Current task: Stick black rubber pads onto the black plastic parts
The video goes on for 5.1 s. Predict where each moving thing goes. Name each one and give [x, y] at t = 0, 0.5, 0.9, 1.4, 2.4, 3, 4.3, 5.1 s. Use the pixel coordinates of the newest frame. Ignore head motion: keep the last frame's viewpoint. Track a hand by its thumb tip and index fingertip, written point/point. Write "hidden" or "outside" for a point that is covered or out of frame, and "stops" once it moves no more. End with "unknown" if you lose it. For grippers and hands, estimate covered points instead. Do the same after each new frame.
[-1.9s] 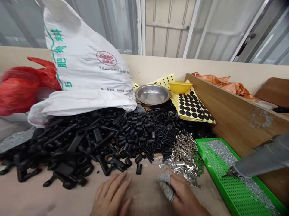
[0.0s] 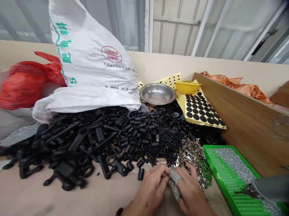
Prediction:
black plastic cylindrical sleeve: [141, 174] hidden hidden hidden hidden hidden [159, 172] [152, 170]
left hand: [166, 178]/[171, 180] [156, 162]/[165, 156] [166, 157]/[174, 150] [161, 147]/[167, 142] [154, 153]/[156, 154] [141, 170]/[145, 168] [158, 167]/[160, 167] [152, 168]/[153, 166]
right hand: [183, 193]/[172, 186] [183, 192]/[179, 189] [183, 193]/[178, 190] [177, 191]/[172, 186] [181, 191]/[174, 183] [183, 190]/[174, 181] [173, 179]/[161, 168] [166, 161]/[162, 160]

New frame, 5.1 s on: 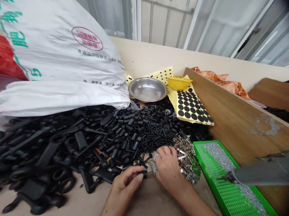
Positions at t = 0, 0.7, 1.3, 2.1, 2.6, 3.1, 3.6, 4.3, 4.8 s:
black plastic cylindrical sleeve: [143, 175] [148, 175] [152, 196] [154, 182] [152, 183] [149, 182] [152, 184] stops
left hand: [143, 174]/[144, 171] [151, 178]/[151, 185] [159, 189]/[154, 201] [154, 173]/[156, 177] [152, 180]/[154, 183] [147, 186]/[153, 178] [147, 190]/[155, 184] [150, 181]/[152, 179] unknown
right hand: [157, 163]/[154, 162] [163, 190]/[152, 179] [177, 198]/[160, 193] [174, 194]/[160, 188] [168, 199]/[154, 188] [169, 203]/[154, 186] [164, 196]/[154, 195] [166, 191]/[156, 178] [171, 166]/[164, 161]

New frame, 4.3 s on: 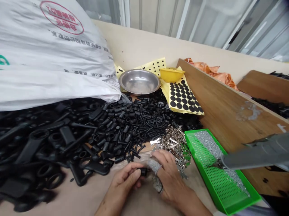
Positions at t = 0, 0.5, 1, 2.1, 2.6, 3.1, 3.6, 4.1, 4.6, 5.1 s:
black plastic cylindrical sleeve: [143, 172] [143, 170] [144, 169] [148, 169] [148, 170] [142, 169] [142, 170] [145, 170] [141, 169] [145, 169]
right hand: [157, 177]/[148, 166] [163, 155]/[157, 151] [168, 146]/[162, 139] [162, 178]/[150, 169] [156, 172]/[149, 174] [159, 181]/[146, 168] [158, 183]/[145, 177] [153, 180]/[149, 181] [156, 179]/[147, 174] [157, 180]/[147, 172]

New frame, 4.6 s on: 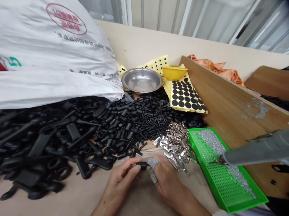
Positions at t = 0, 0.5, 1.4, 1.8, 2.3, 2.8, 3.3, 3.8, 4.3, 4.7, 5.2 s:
black plastic cylindrical sleeve: [142, 166] [146, 166] [145, 164] [146, 166] [150, 160] [154, 161] [155, 159] [155, 164] [154, 170] [151, 174] [153, 176]
left hand: [140, 166]/[143, 161] [142, 170]/[148, 164] [141, 168]/[144, 161] [142, 172]/[148, 165] [148, 164]/[152, 159] [153, 149]/[155, 152] [152, 162]/[158, 159] [155, 166]/[161, 162] [154, 173]/[159, 169] [150, 177]/[154, 172] [154, 177]/[158, 175]
right hand: [157, 175]/[148, 171] [158, 176]/[148, 168] [161, 176]/[151, 171] [158, 172]/[153, 176] [168, 173]/[156, 169] [174, 154]/[165, 151] [170, 166]/[161, 164] [174, 171]/[164, 171] [173, 184]/[162, 180] [169, 185]/[160, 186] [168, 184]/[158, 179]

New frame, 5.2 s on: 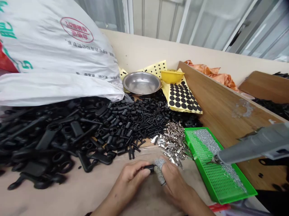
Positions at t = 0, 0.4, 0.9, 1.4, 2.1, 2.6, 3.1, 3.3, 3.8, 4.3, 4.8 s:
black plastic cylindrical sleeve: [149, 169] [149, 163] [152, 158] [152, 157] [153, 160] [152, 163] [152, 161] [152, 161] [152, 160] [154, 159] [152, 160]
left hand: [150, 169]/[154, 168] [149, 165]/[153, 161] [152, 159]/[156, 160] [153, 155]/[155, 158] [152, 162]/[157, 158] [152, 160]/[153, 170] [151, 162]/[156, 160] stops
right hand: [164, 177]/[154, 171] [163, 175]/[153, 167] [165, 171]/[155, 161] [164, 167]/[157, 162] [167, 172]/[157, 158] [165, 174]/[153, 165] [168, 177]/[156, 163] [167, 175]/[157, 160] [165, 170]/[156, 166] [163, 165]/[157, 158] [165, 171]/[155, 164]

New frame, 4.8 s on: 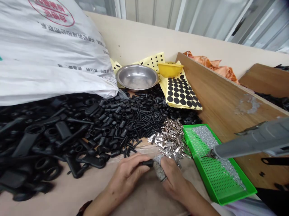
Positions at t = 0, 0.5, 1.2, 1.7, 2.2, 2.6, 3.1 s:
black plastic cylindrical sleeve: [149, 163] [146, 164] [149, 165] [150, 163] [150, 152] hidden hidden
left hand: [149, 165]/[154, 162] [143, 162]/[146, 158] [145, 170]/[149, 165] [147, 166]/[151, 163] [151, 151]/[153, 152] [152, 139]/[150, 146] [150, 151]/[153, 154]
right hand: [163, 174]/[152, 167] [163, 174]/[153, 171] [159, 172]/[151, 170] [161, 169]/[153, 164] [174, 158]/[169, 158] [172, 153]/[169, 155] [170, 159]/[160, 152]

